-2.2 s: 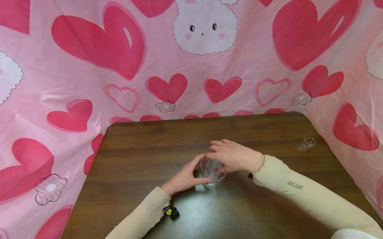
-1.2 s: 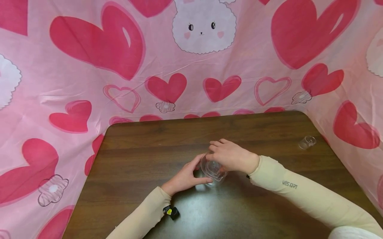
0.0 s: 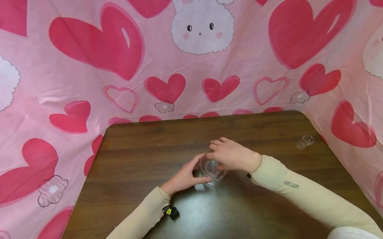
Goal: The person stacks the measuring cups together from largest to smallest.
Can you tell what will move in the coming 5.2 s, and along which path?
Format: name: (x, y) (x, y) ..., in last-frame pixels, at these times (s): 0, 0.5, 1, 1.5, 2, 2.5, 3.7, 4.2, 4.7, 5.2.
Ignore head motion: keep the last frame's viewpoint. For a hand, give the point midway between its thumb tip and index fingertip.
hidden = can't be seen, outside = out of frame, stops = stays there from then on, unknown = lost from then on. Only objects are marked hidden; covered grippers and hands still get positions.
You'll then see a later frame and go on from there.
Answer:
right hand: (214, 166) (216, 166) (222, 163) (230, 158) (245, 156) (255, 153) (273, 149) (281, 148) (291, 147) (300, 146)

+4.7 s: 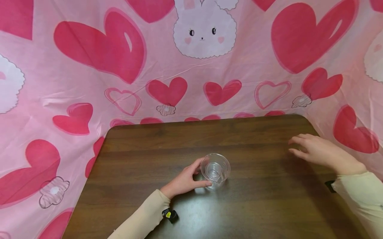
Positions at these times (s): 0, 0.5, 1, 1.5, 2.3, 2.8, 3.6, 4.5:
right hand: (293, 151) (301, 150) (305, 150) (311, 149) (315, 148) (315, 147) (315, 148) (310, 152)

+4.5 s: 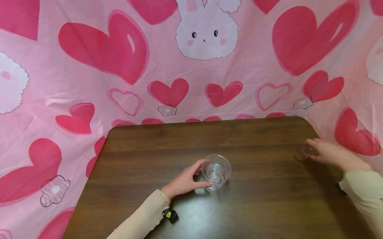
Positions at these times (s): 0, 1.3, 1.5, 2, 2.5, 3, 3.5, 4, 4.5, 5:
smallest clear measuring cup: (304, 153) (292, 154) (290, 154) (287, 155) (282, 156) (278, 156) (273, 157) (268, 158) (265, 160) (260, 161)
right hand: (311, 153) (299, 154) (296, 155) (294, 156) (289, 158) (285, 159) (279, 160) (274, 161) (270, 162) (266, 163)

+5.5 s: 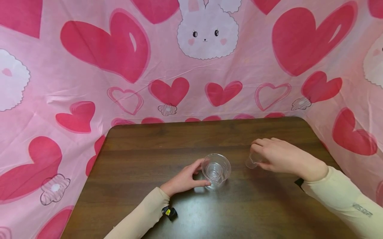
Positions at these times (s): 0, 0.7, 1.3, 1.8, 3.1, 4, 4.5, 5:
smallest clear measuring cup: (253, 160) (249, 160) (243, 159) (234, 158) (220, 161) (214, 165) (213, 168) (213, 169)
right hand: (258, 161) (252, 160) (247, 159) (236, 158) (223, 160) (216, 165) (216, 167) (214, 169)

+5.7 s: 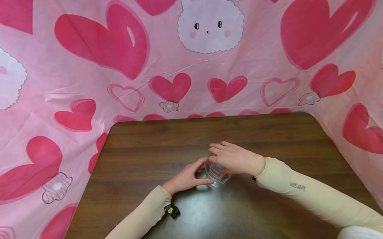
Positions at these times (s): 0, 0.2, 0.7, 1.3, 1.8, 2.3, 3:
right hand: (218, 169) (217, 169) (217, 167) (220, 163) (229, 159) (237, 159) (240, 160)

